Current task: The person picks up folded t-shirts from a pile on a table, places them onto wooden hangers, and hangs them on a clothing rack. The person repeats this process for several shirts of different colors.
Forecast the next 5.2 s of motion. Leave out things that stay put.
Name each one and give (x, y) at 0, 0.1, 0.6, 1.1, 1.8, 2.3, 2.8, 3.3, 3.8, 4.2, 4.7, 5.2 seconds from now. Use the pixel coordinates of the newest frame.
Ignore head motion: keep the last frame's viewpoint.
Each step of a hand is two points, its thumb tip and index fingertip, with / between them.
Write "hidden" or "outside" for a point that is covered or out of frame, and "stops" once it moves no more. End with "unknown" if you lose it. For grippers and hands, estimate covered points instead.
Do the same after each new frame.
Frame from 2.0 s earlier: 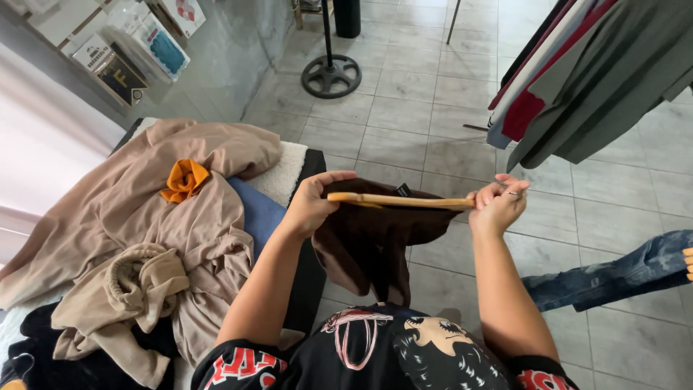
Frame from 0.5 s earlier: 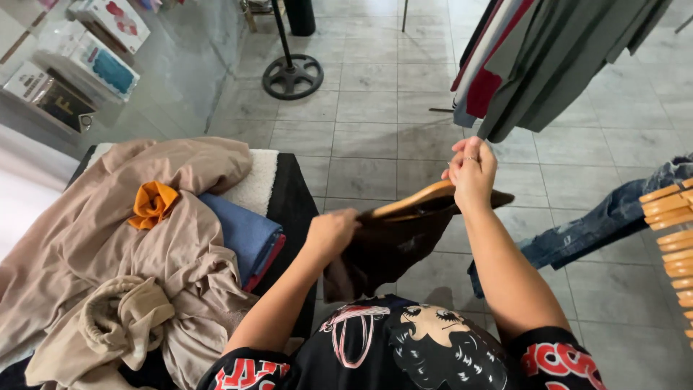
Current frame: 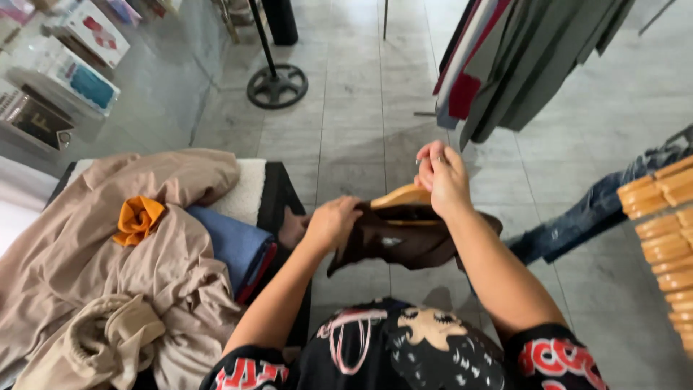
brown printed t-shirt: (401, 241) (402, 239) (398, 224) (423, 239) (392, 224) (419, 211) (443, 201) (460, 171) (478, 135) (524, 78) (576, 13) (570, 11)
wooden hanger: (409, 195) (411, 190) (386, 158) (420, 160) (423, 175) (444, 167) (452, 176) (467, 148) (487, 102) outside outside outside
left hand: (363, 212)/(360, 200) (361, 213)/(358, 201) (350, 206)/(344, 201) (396, 233)/(391, 204) (360, 210)/(353, 208) (384, 203)/(375, 198) (392, 201)/(392, 197) (433, 170)/(435, 165) (463, 110)/(466, 103) (534, 23)/(525, 23) outside outside
right hand: (436, 141)/(419, 154) (428, 152)/(418, 152) (400, 178)/(416, 160) (424, 194)/(417, 174) (449, 187)/(423, 179) (468, 143)/(478, 148) (476, 164)/(484, 167) (522, 102)/(520, 100) (577, 20)/(569, 25) (548, 133)/(519, 132) (548, 226)/(516, 217) (541, 213)/(512, 206)

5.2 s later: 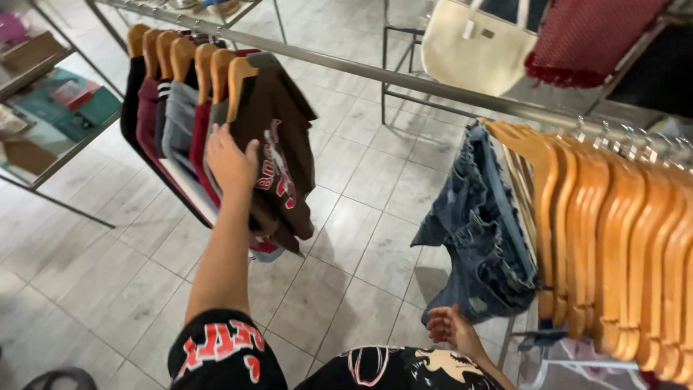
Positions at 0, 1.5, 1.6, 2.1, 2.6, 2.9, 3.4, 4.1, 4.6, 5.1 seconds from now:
brown printed t-shirt: (277, 152) (218, 174) stops
blue jeans on a wooden hanger: (479, 227) (437, 251) (440, 229) (379, 193) (287, 172) (273, 160) (284, 164) stops
wooden hanger: hidden hidden hidden (506, 191) (506, 191) (506, 191) (498, 185) (464, 177) (395, 363) outside
left hand: (259, 143)/(231, 127) (461, 236)/(455, 234) (456, 229)/(448, 229) (339, 179)/(334, 181) (258, 158)/(252, 163) (242, 155)/(234, 156) (456, 226)/(455, 218) (447, 229)/(442, 239) outside outside
right hand: (457, 303)/(430, 313) (472, 354)/(463, 357) (473, 355)/(463, 358) (455, 345)/(447, 345) (446, 334)/(439, 337) (446, 330)/(438, 332) (447, 330)/(441, 331) (475, 341)/(469, 344) outside outside

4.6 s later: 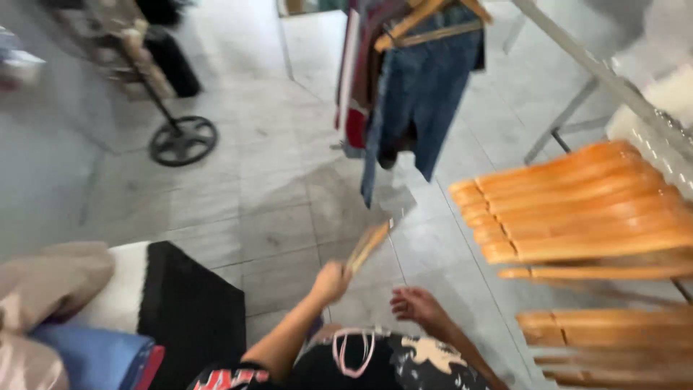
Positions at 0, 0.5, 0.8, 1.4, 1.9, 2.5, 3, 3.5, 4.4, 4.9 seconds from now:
wooden hanger: (370, 243) (332, 327) outside outside outside outside outside outside outside outside
left hand: (352, 269)/(345, 276) (302, 381)/(297, 384) outside outside outside unknown
right hand: (402, 289)/(393, 294) (323, 339)/(323, 345) outside outside outside outside outside outside outside outside

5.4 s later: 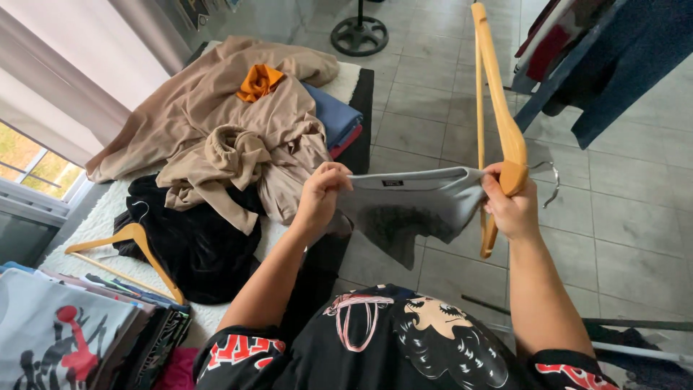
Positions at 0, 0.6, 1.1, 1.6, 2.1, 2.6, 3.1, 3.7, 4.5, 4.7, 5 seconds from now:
wooden hanger: (509, 157) (476, 174) (478, 189) (631, 193) (579, 169) (519, 168) (478, 185) (423, 191) (444, 202) (450, 206) (454, 184)
grey t-shirt with green lettering: (406, 211) (372, 224) (385, 212) (381, 207) (372, 241) (370, 233) (376, 238) (365, 220) (388, 233) (409, 234) (428, 236)
left hand: (338, 183)/(350, 187) (317, 198)/(314, 199) (315, 189)/(321, 176) (349, 176)/(353, 166) (364, 215)/(380, 185) (333, 203)/(359, 167) (367, 192)/(389, 165) (335, 165)/(342, 166) (305, 152)/(312, 154) (324, 159)/(330, 151) (346, 155)/(350, 159)
right hand: (486, 175)/(484, 175) (455, 186)/(453, 186) (460, 200)/(460, 197) (581, 196)/(553, 188) (505, 199)/(482, 192) (472, 210)/(452, 217) (445, 226)/(427, 239) (433, 213)/(434, 185) (458, 215)/(453, 202) (456, 213)/(448, 202) (462, 192)/(450, 182)

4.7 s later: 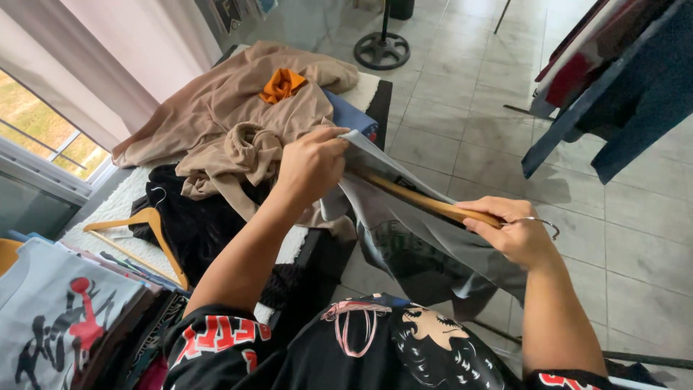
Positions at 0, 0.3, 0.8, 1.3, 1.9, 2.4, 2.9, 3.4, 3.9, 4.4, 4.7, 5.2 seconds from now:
wooden hanger: (460, 213) (466, 192) (466, 192) (469, 167) (481, 161) (516, 169) (514, 119) (526, 99) (544, 88) (577, 97) (605, 65) outside
grey t-shirt with green lettering: (417, 238) (436, 241) (451, 252) (430, 232) (434, 233) (458, 236) (469, 204) (494, 178) (491, 141) (508, 152) (549, 151) (634, 101)
left hand: (341, 159)/(347, 151) (362, 155)/(365, 160) (401, 195)/(407, 164) (390, 178)/(388, 163) (399, 187)/(401, 169) (430, 198)/(433, 184) (455, 173)/(449, 168) (462, 121)/(469, 102) (458, 93)/(463, 86) (498, 116)/(494, 112) (528, 97)/(520, 95) (659, 29)/(641, 31)
right hand: (465, 221)/(459, 210) (473, 201)/(462, 190) (461, 200)/(455, 186) (485, 197)/(493, 158) (525, 192)/(530, 182) (549, 192)/(564, 181) (496, 129)/(527, 121) (523, 102)/(528, 95) (544, 74)/(540, 83) (571, 93)/(577, 92) (653, 94)/(671, 84) (590, 191)/(587, 193)

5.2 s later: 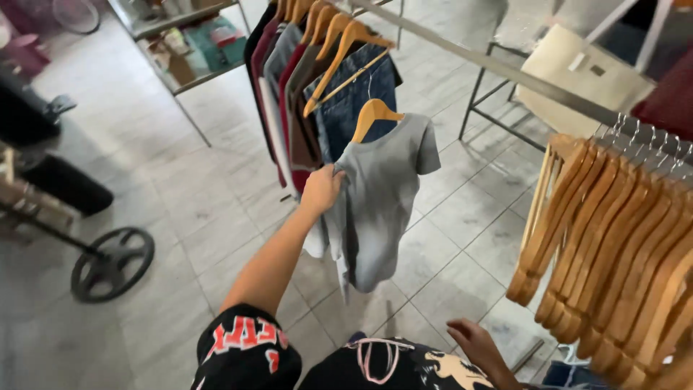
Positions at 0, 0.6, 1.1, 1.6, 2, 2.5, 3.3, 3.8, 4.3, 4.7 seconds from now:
wooden hanger: (372, 112) (378, 34) (368, 43) (353, 50) (353, 50) (353, 50) (353, 50) hidden hidden hidden
grey t-shirt with green lettering: (377, 195) (372, 123) (364, 126) (355, 128) (355, 128) (355, 128) (355, 128) (355, 128) hidden hidden
wooden hanger: hidden (534, 191) (534, 191) (534, 191) (527, 185) (432, 208) outside outside outside outside
left hand: (343, 171)/(332, 179) (352, 83)/(344, 90) (347, 100)/(331, 92) (530, 232)/(520, 219) (527, 197)/(522, 202) (430, 221)/(428, 227) outside outside outside unknown
right hand: (448, 326)/(445, 322) (449, 324)/(447, 322) (450, 322)/(450, 320) (452, 336)/(453, 333) (455, 343)/(455, 340) (451, 337)/(449, 334) (388, 377)/(381, 364) outside outside outside

